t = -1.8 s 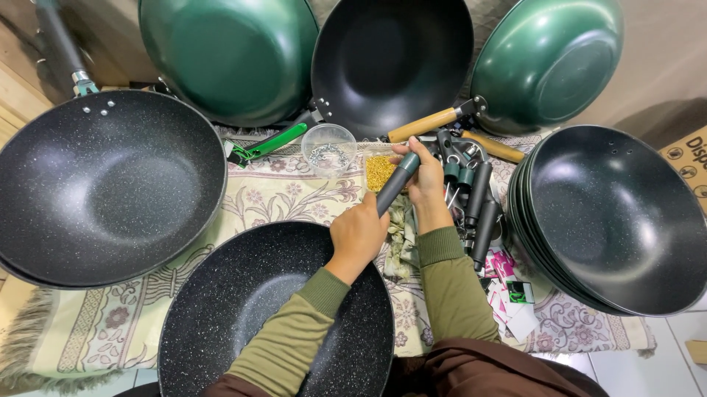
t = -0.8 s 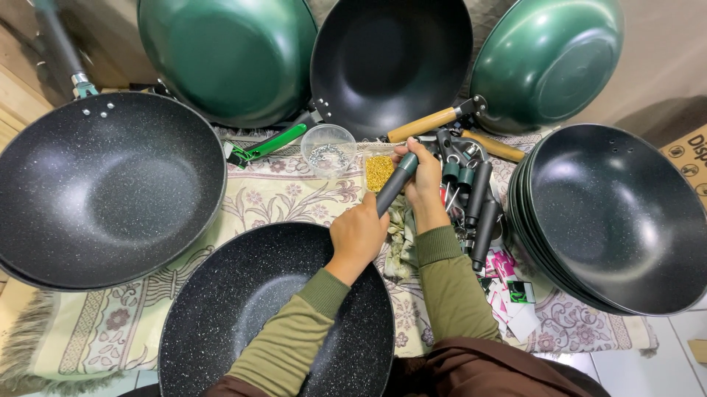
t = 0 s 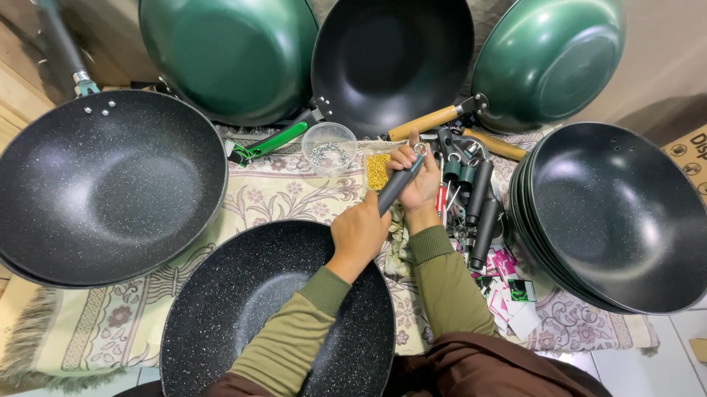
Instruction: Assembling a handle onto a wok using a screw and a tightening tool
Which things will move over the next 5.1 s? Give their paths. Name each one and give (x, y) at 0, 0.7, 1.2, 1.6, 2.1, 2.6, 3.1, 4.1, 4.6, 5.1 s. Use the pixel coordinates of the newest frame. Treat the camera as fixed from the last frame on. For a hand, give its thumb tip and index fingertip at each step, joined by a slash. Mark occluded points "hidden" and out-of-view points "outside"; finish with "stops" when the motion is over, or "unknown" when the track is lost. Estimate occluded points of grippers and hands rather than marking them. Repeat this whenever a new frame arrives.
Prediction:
black speckled wok with grey handle: (277, 311) (276, 311) (277, 310) (276, 311) (277, 311) (278, 302) (279, 292) stops
metal ring-head screw: (420, 149) (419, 150) (420, 149) hidden hidden hidden hidden (444, 151) stops
left hand: (382, 210)/(372, 211) (380, 211)/(372, 210) (378, 211)/(372, 209) (376, 211)/(371, 208) (377, 212)/(371, 209) (382, 212)/(376, 209) (394, 208)/(384, 198) (435, 268)/(426, 255) (437, 270)/(423, 265) (436, 239)/(432, 240)
right hand: (428, 143)/(416, 127) (433, 142)/(421, 143) (431, 136)/(417, 147) (415, 134)/(398, 144) (409, 136)/(404, 148) (411, 146)/(417, 163) (433, 137)/(443, 166) (451, 249)/(452, 242) (445, 255)/(449, 246) (447, 216)/(454, 222)

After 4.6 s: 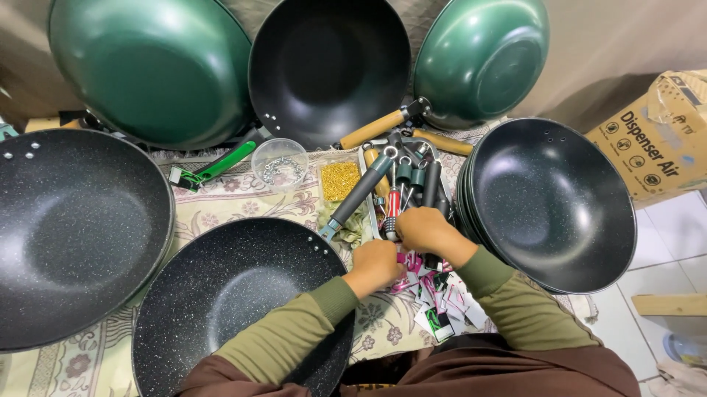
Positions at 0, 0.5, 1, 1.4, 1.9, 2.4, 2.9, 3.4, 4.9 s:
pink and white label: hidden (398, 232) (387, 209) (384, 204) (380, 201) (370, 182) (364, 183) (368, 181) hidden
left hand: (399, 266)/(386, 263) (393, 237)/(390, 238) (381, 223)/(374, 203) (373, 218)/(369, 202) (372, 210)/(374, 211) (362, 198)/(363, 198) (358, 195)/(359, 197) (358, 194)/(360, 195) (374, 189)/(363, 178)
right hand: (407, 250)/(410, 241) (401, 214)/(409, 219) (396, 193)/(401, 202) (396, 189)/(401, 197) (395, 182)/(394, 191) (365, 214)/(367, 207) (378, 205)/(378, 202) (370, 216)/(371, 206) (401, 178)/(411, 182)

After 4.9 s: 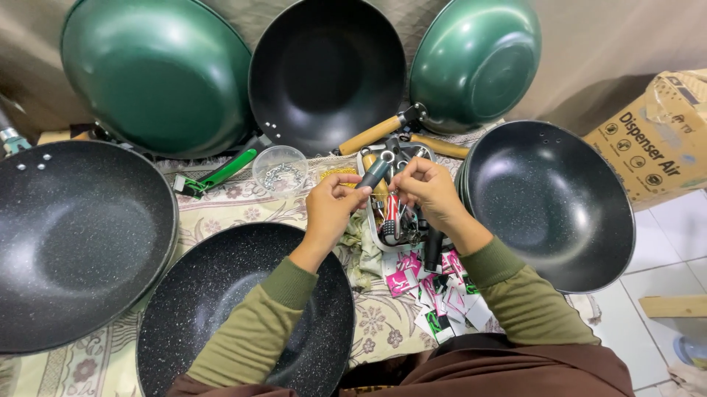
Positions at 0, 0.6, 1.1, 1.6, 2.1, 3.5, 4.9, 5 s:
metal ring-head screw: (388, 157) (388, 157) (388, 157) (388, 157) (374, 150) hidden (375, 140) (374, 140)
left hand: (368, 190)/(358, 181) (380, 185)/(372, 170) (385, 191)/(360, 170) (369, 194)/(359, 165) (365, 190)/(358, 152) (384, 155)/(378, 156) (379, 148)/(377, 137) (380, 150)/(375, 137)
right hand: (394, 179)/(404, 183) (383, 193)/(382, 183) (397, 179)/(397, 175) (384, 158)/(383, 158) (381, 155)/(376, 151) (379, 159)/(379, 152) (393, 146)/(400, 130) (393, 148)/(399, 129)

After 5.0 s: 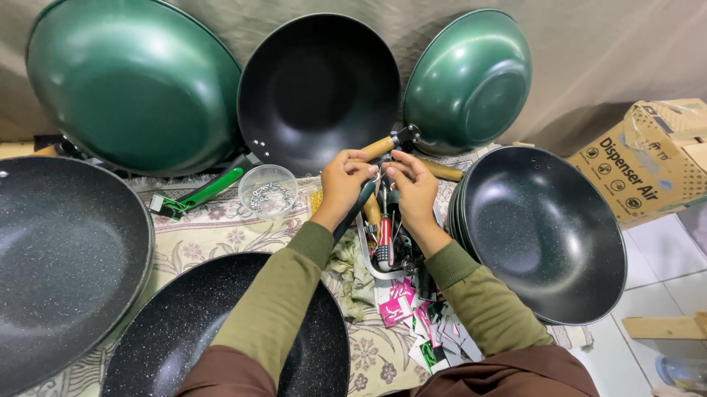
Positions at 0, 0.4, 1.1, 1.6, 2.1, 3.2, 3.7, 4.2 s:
left hand: (373, 171)/(369, 158) (371, 169)/(366, 157) (371, 172)/(364, 160) (370, 174)/(368, 162) (367, 173)/(361, 161) (372, 174)/(373, 165) (373, 169)/(383, 161) (371, 169)/(385, 164)
right hand: (387, 170)/(393, 151) (377, 172)/(384, 165) (377, 177)/(381, 163) (374, 177)/(378, 162) (371, 182)/(372, 166) (376, 175)/(377, 171) (377, 176)/(378, 174) (375, 173)/(377, 178)

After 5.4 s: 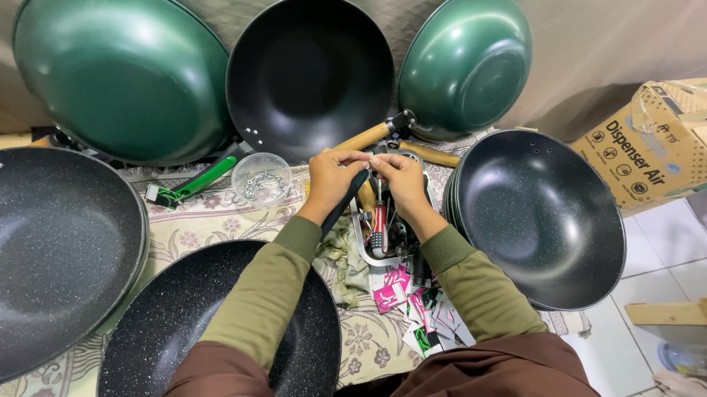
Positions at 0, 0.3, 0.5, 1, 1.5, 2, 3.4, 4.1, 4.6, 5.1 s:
black speckled wok with grey handle: (219, 332) (219, 332) (219, 332) (219, 332) (219, 332) (219, 332) (214, 345) stops
metal ring-head screw: (368, 165) (369, 166) (369, 166) (369, 165) (371, 164) (372, 162) (354, 162) stops
crumpled pale green rag: (344, 265) (344, 265) (344, 265) (344, 265) (344, 265) (344, 265) (336, 274) (338, 251) (339, 184) (338, 175)
left hand: (366, 165)/(365, 154) (366, 166)/(368, 157) (365, 165)/(369, 158) (365, 163)/(369, 160) (370, 164)/(370, 157) (370, 159)/(366, 165) (322, 238)/(309, 220) (322, 235)/(309, 218) stops
right hand: (372, 161)/(371, 159) (374, 159)/(372, 160) (374, 159)/(372, 161) (370, 160)/(371, 161) (374, 161)/(372, 159) (373, 159)/(373, 158) (347, 283)/(326, 237) (349, 224)/(345, 220) (352, 173)/(347, 164) (347, 174)/(350, 163)

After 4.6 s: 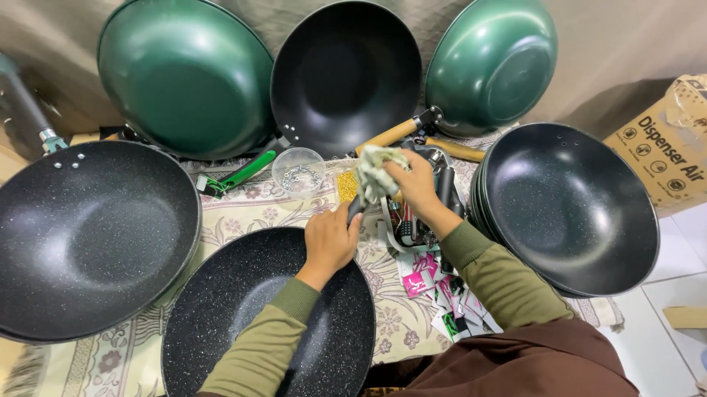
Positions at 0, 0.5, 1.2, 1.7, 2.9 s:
black speckled wok with grey handle: (268, 315) (266, 314) (265, 312) (265, 313) (280, 301)
crumpled pale green rag: (378, 172) (377, 164) (344, 204) (375, 150) (362, 169)
left hand: (360, 218)/(349, 207) (360, 215)/(348, 209) (359, 220)/(346, 232) (360, 214)/(348, 211) (367, 207)/(351, 202)
right hand: (388, 164)/(383, 155) (384, 165)/(386, 155) (346, 208)/(346, 195) (371, 149)/(382, 142) (350, 177)/(359, 165)

